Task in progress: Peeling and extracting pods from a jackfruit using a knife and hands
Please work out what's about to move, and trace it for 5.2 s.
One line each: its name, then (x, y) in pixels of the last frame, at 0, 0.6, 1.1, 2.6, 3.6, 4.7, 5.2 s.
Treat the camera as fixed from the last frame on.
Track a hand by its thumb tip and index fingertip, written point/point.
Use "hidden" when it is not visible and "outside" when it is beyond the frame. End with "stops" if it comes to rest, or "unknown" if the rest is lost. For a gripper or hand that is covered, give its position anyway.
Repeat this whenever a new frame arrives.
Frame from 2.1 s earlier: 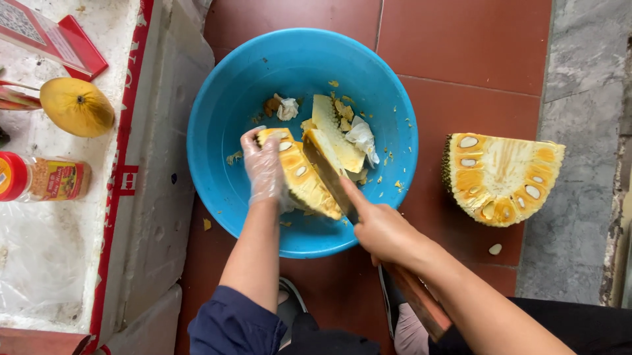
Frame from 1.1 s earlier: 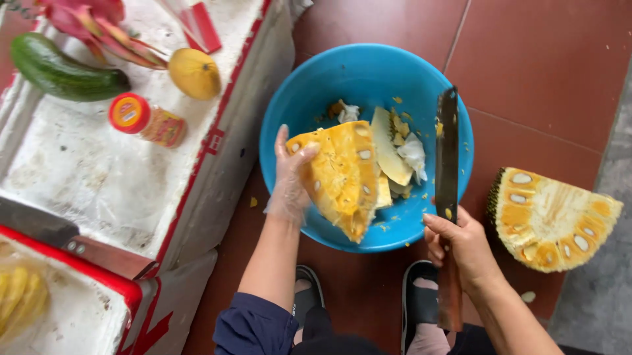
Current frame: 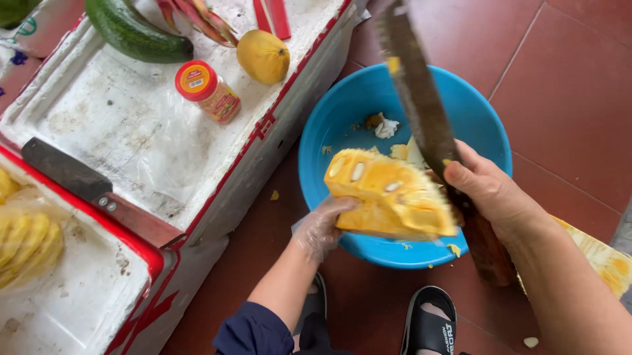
long knife with wooden handle: (439, 148) (444, 262) (441, 252) (444, 245) (446, 175) (431, 239) (438, 174)
jackfruit wedge: (390, 195) (347, 170) (347, 172) (357, 175) (365, 177) (358, 212) (358, 198)
short jackfruit rind strip: hidden hidden hidden hidden (424, 175) (403, 217) (396, 187)
left hand: (357, 205)/(368, 185) (329, 178)/(341, 175) (333, 183)/(341, 173) (332, 185)/(343, 160) (343, 184)/(360, 160) (333, 212)/(349, 194) (365, 191)/(384, 173)
right hand: (447, 168)/(420, 140) (459, 325)/(461, 277) (456, 301)/(458, 274) (468, 323)/(465, 314) (438, 242)/(438, 265) (455, 308)/(448, 317) (425, 241)/(410, 240)

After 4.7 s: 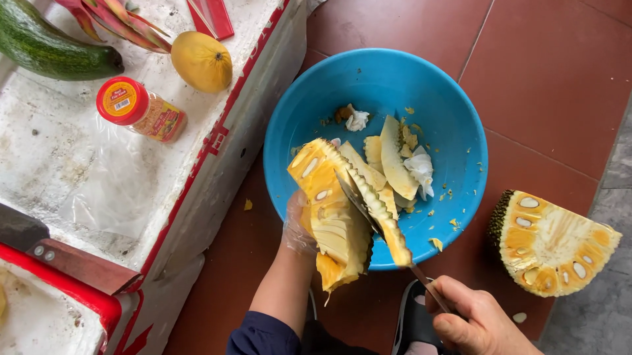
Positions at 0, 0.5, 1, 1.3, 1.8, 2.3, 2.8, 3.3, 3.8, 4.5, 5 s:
long knife with wooden handle: (400, 251) (374, 203) (424, 165) (378, 163) (378, 184) (392, 195) (407, 184) (399, 194) stops
jackfruit wedge: (334, 212) (328, 201) (371, 195) (348, 190) (350, 190) (355, 187) (355, 185) (355, 179) (357, 181) (353, 178) (343, 171)
small yellow jackfruit pod: hidden hidden hidden (322, 208) (345, 212) (345, 204) (346, 200) (353, 197) (473, 174) outside outside
short jackfruit rind strip: (380, 212) (367, 186) (453, 183) (398, 164) (371, 167) hidden hidden hidden hidden hidden hidden
left hand: (307, 216)/(323, 194) (335, 194)/(354, 171) (341, 184)/(363, 171) (326, 166)/(334, 167) (357, 193)/(339, 164) (346, 171)/(345, 154) (348, 170)/(347, 148) (349, 157)/(345, 150) (347, 152)/(348, 149) (345, 162)/(347, 159) (330, 153)/(330, 148)
right hand: (435, 311)/(431, 315) (396, 248)/(384, 243) (445, 206)/(433, 244) (388, 177)/(386, 205) (370, 205)/(380, 178) (390, 247)/(415, 197) (412, 228)/(417, 180) (360, 204)/(361, 191) (489, 187)/(488, 167) outside outside

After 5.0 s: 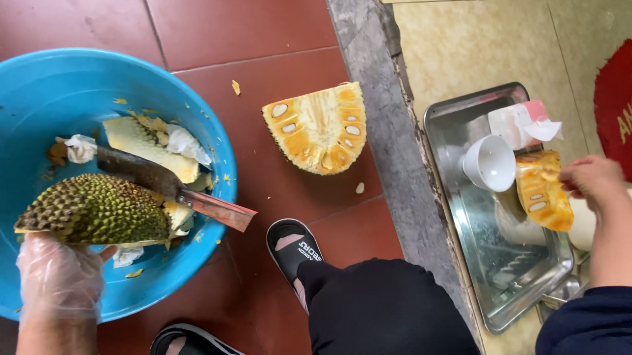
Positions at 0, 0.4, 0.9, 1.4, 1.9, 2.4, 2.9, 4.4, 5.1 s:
long knife with wooden handle: (173, 187) (173, 187) (173, 177) (202, 159) (197, 198) (172, 205) (153, 203) (123, 206) (132, 217)
jackfruit wedge: (94, 210) (105, 206) (113, 208) (98, 212) (103, 214) (106, 208) (126, 200) (101, 222) (94, 233)
small yellow jackfruit pod: (511, 162) (504, 204) hidden hidden hidden hidden hidden hidden hidden
left hand: (40, 213)/(56, 200) (38, 211)/(62, 198) (58, 199)/(70, 190) outside/(66, 185) outside/(74, 179) (125, 212)/(90, 186) (147, 200)/(105, 181) (133, 232)/(61, 228) (91, 220)/(71, 218)
right hand: (557, 175)/(564, 168) (476, 160)/(478, 151) (217, 212)/(193, 182) (269, 180)/(234, 148) (276, 204)/(239, 182) (242, 228)/(203, 192) (213, 225)/(166, 200) (179, 217)/(124, 202) (204, 218)/(146, 211)

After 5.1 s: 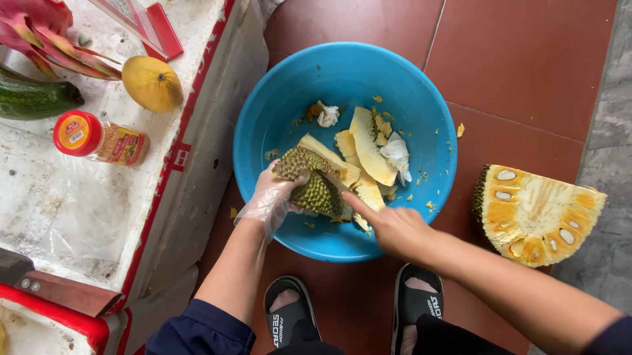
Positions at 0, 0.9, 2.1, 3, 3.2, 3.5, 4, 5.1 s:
long knife with wooden handle: (346, 191) (365, 180) (362, 185) (369, 171) (406, 152) (380, 133) (373, 145) (375, 204)
jackfruit wedge: (308, 182) (316, 187) (327, 193) (334, 202) (358, 190) (343, 178) (345, 182) (319, 176)
long jackfruit rind strip: hidden (365, 135) (382, 173) (392, 158) stops
left hand: (317, 174)/(299, 162) (318, 198)/(293, 172) (339, 222)/(329, 204) (350, 241)/(330, 211) (361, 227)/(374, 220) (366, 188)/(324, 157) (357, 178)/(320, 152) (320, 170)/(278, 135)
right hand: (381, 224)/(348, 190) (383, 206)/(357, 165) (377, 215)/(358, 172) (358, 187)/(359, 180) (396, 169)/(394, 166) (373, 170)/(369, 160) (368, 184)/(370, 171) (404, 234)/(392, 210)

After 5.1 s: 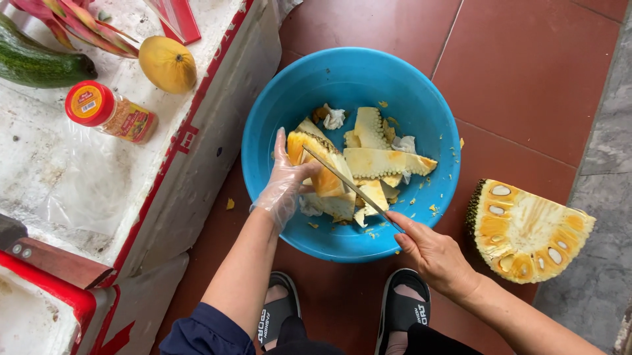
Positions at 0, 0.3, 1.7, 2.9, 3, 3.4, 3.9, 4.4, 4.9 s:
long knife with wooden handle: (373, 205) (374, 202) (352, 167) (351, 178) (353, 180) (355, 187) (353, 190) (377, 208) (380, 199)
jackfruit wedge: (321, 173) (322, 170) (327, 172) (327, 185) (327, 185) (324, 183) (320, 187) (314, 180) (317, 173)
left hand: (323, 166)/(284, 129) (319, 164)/(292, 122) (344, 176)/(297, 128) (327, 167)/(303, 150) (330, 167)/(306, 151) (315, 167)/(298, 153) (319, 172)/(286, 167) (301, 168)/(282, 157) (303, 159)/(282, 155)
right hand: (399, 236)/(389, 212) (399, 238)/(391, 212) (362, 185)/(356, 173) (377, 211)/(349, 184) (378, 211)/(351, 181) (385, 214)/(356, 184) (375, 220)/(350, 186) (418, 252)/(377, 217) (406, 222)/(369, 196)

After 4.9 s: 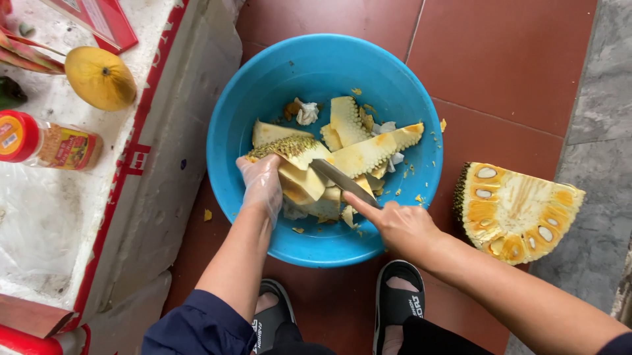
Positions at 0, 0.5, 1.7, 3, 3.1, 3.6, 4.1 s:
jackfruit wedge: (294, 172) (303, 182) (316, 188) (318, 195) (315, 195) (299, 191) (305, 193)
left hand: (277, 159)/(255, 156) (292, 167)/(266, 161) (310, 169)/(286, 165) (311, 177)/(289, 175) (303, 176)/(286, 175) (298, 182)/(270, 171) (301, 186)/(274, 176)
right hand: (389, 215)/(348, 192) (396, 238)/(370, 188) (411, 240)/(367, 204) (401, 220)/(363, 190) (402, 222)/(371, 188) (373, 224)/(348, 182) (373, 230)/(343, 188)

